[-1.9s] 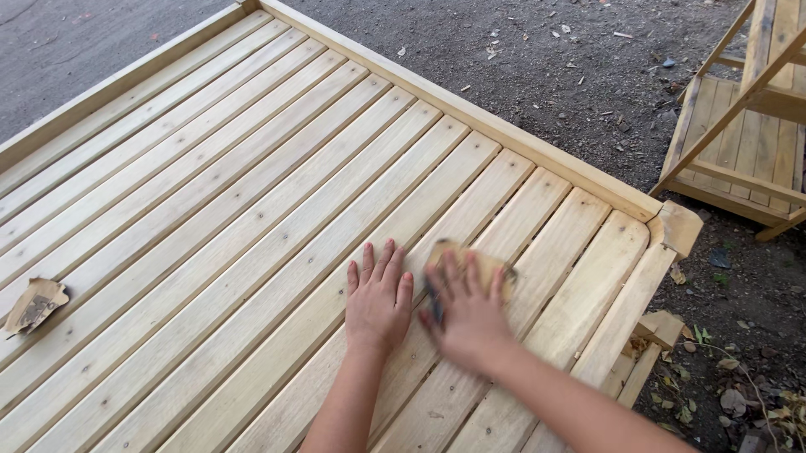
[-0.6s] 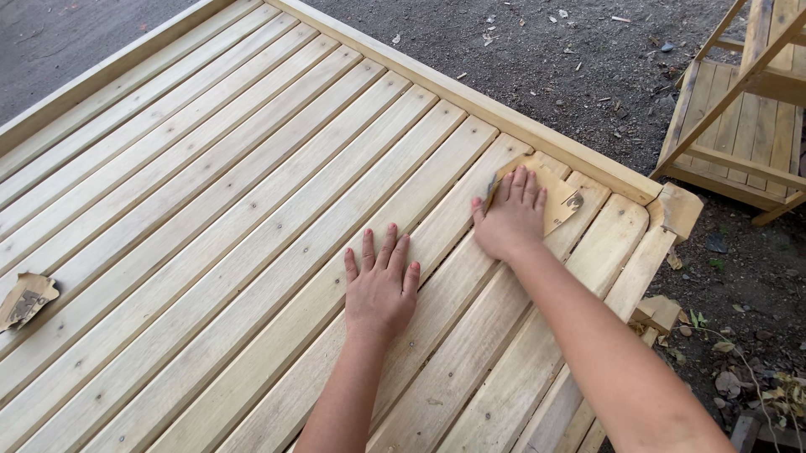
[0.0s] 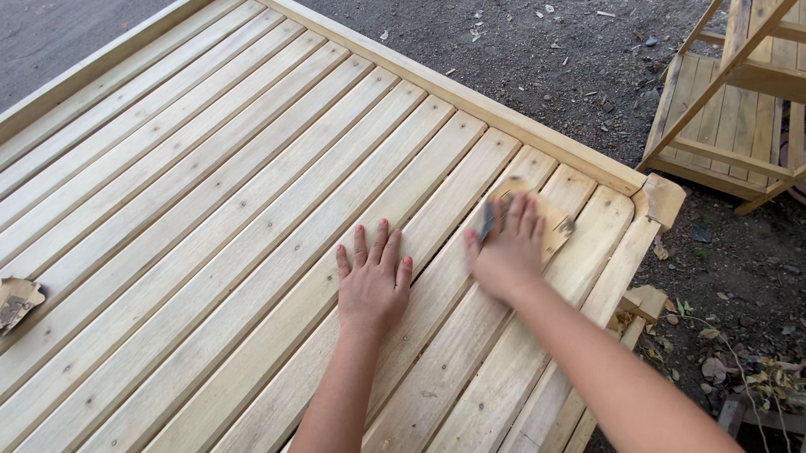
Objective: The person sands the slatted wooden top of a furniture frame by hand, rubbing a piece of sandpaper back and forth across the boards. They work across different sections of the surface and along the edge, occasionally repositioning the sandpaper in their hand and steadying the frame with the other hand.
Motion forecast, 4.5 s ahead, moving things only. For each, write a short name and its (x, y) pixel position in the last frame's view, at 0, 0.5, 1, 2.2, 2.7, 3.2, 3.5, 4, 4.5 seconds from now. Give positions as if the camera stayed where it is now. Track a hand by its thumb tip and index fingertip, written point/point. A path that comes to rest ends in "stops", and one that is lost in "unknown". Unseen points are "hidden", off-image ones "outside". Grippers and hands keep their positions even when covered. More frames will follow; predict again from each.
tan-backed sandpaper sheet: (526, 220) (537, 192) (515, 222) (521, 227) (492, 280) (459, 309) (546, 227) (531, 223) (508, 178)
left hand: (407, 258)/(391, 228) (406, 259)/(392, 229) (403, 259)/(389, 230) (392, 257)/(381, 227) (392, 258)/(382, 226) (395, 255)/(384, 226) (398, 274)/(375, 239) (393, 309)/(362, 277) (365, 320)/(328, 300)
right hand: (465, 223)/(500, 189) (479, 193)/(512, 162) (460, 228)/(482, 191) (467, 236)/(487, 203) (444, 303)/(459, 259) (413, 342)/(427, 292) (479, 233)/(506, 197) (470, 234)/(504, 194) (466, 213)/(461, 176)

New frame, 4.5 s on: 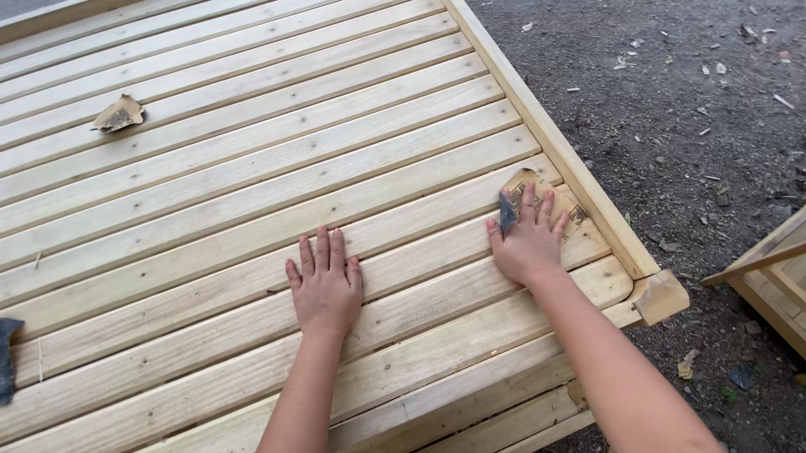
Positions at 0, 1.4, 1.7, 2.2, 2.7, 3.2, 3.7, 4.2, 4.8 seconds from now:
tan-backed sandpaper sheet: (539, 208) (402, 259) (497, 235) (494, 279) (446, 311) (493, 300) (534, 284) (419, 325) (537, 264)
left hand: (353, 260)/(333, 230) (354, 256)/(331, 228) (382, 269)/(352, 242) (465, 338)/(467, 305) (428, 354)/(433, 347) (488, 363)/(492, 332) (533, 350)/(524, 314) (450, 368)/(421, 354) (603, 299)/(598, 266)
right hand: (484, 219)/(500, 185) (382, 312)/(368, 271) (494, 277)/(468, 259) (536, 319)/(513, 319) (453, 359)/(448, 357) (508, 327)/(494, 334) (552, 296)/(559, 308) (428, 348)/(438, 360) (586, 247)/(582, 223)

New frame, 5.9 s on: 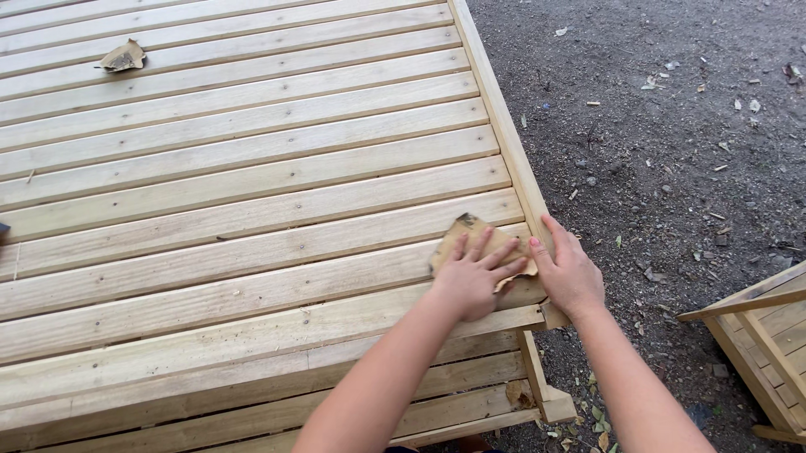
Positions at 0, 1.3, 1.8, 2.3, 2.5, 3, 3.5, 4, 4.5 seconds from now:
tan-backed sandpaper sheet: (479, 252) (471, 249) (477, 249) (434, 258) (478, 253) (458, 233) (444, 213) (464, 225) (473, 239)
left hand: (511, 287)/(526, 261) (484, 286)/(522, 265) (496, 288)/(528, 264) (429, 299)/(479, 272) (484, 289)/(528, 260) (486, 261)/(493, 219) (484, 214)/(471, 176) (508, 228)/(498, 186) (518, 249)/(511, 205)
right hand: (535, 240)/(547, 215) (527, 236)/(533, 207) (526, 233)/(531, 204) (528, 232)/(535, 205) (533, 232)/(537, 205) (529, 231)/(536, 203) (528, 235)/(536, 208) stops

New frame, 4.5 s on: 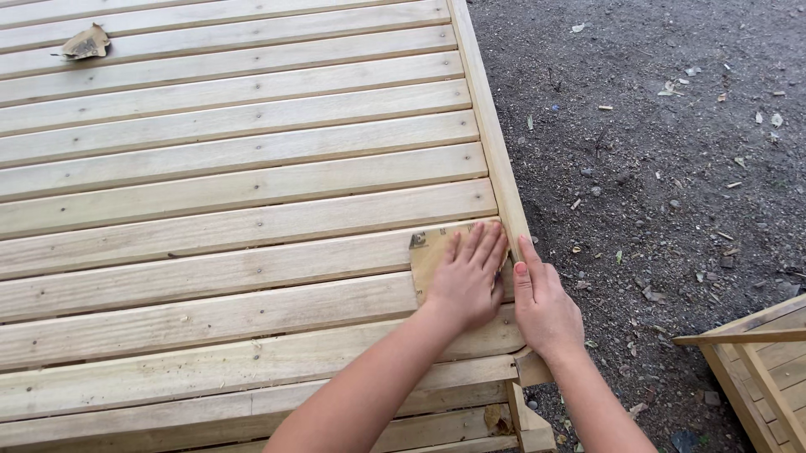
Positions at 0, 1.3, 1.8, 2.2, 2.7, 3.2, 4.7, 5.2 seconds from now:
tan-backed sandpaper sheet: (456, 262) (452, 249) (458, 283) (448, 205) (437, 260) (329, 268) (353, 256) (431, 241)
left hand: (503, 277)/(499, 228) (497, 256)/(489, 209) (500, 298)/(496, 244) (496, 206)/(480, 163) (473, 289)/(490, 257) (361, 294)/(384, 267) (383, 285)/(404, 259) (463, 280)/(484, 253)
right hand: (517, 266)/(522, 238) (521, 268)/(522, 241) (519, 263)/(524, 236) (522, 262)/(525, 236) (522, 259)/(527, 234) (525, 255)/(536, 229) stops

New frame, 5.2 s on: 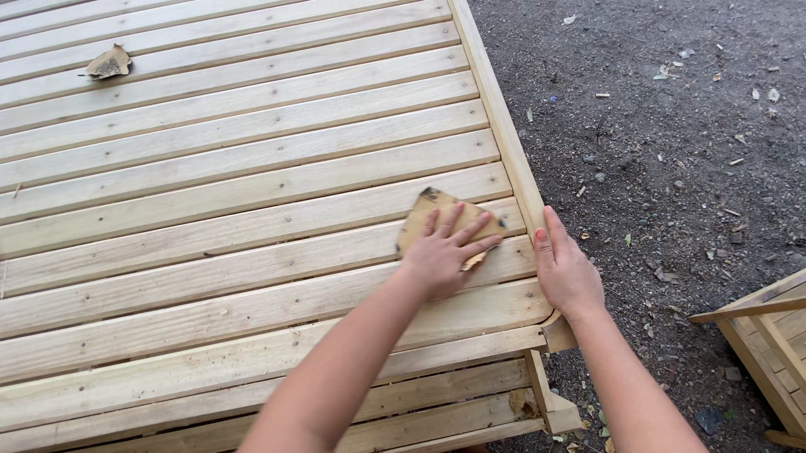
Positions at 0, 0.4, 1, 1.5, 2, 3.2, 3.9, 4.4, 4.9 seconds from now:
tan-backed sandpaper sheet: (448, 229) (369, 258) (475, 227) (293, 270) (476, 226) (315, 265) (435, 253) (453, 260) (353, 275)
left hand: (482, 264)/(500, 237) (401, 288)/(420, 257) (495, 271)/(525, 232) (330, 293)/(346, 263) (505, 266)/(526, 231) (348, 293)/(367, 261) (465, 295)/(488, 264) (480, 303)/(510, 278) (380, 320)/(407, 299)
right hand: (539, 230)/(550, 207) (548, 229)/(555, 214) (545, 230)/(554, 214) (546, 225)/(552, 218) (550, 228)/(552, 221) (548, 229)/(551, 224) stops

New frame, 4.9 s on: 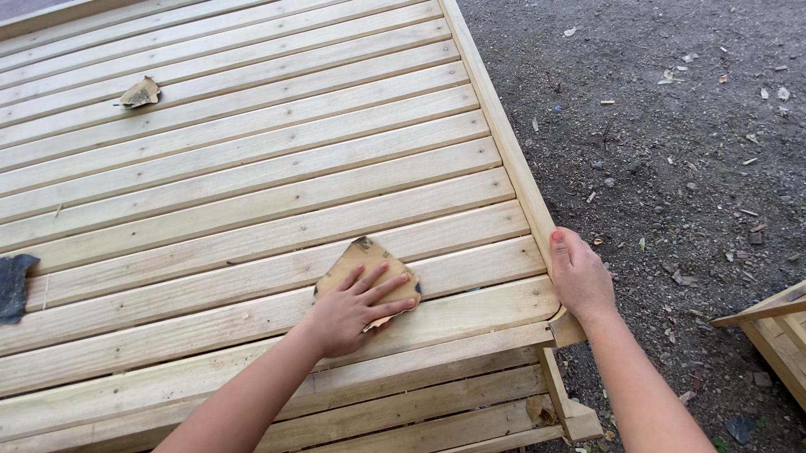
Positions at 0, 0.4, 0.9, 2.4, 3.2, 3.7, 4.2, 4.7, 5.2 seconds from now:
tan-backed sandpaper sheet: (365, 281) (490, 256) (383, 277) (415, 285) (493, 285) (502, 287) (499, 293) (470, 292) (461, 293)
left hand: (393, 324)/(418, 303) (504, 304)/(543, 275) (410, 321)/(436, 298) (437, 335)/(467, 315) (536, 324)/(543, 312) (561, 319)/(554, 284) (553, 316)/(551, 299) (513, 320)/(525, 303) (504, 330)/(516, 313)

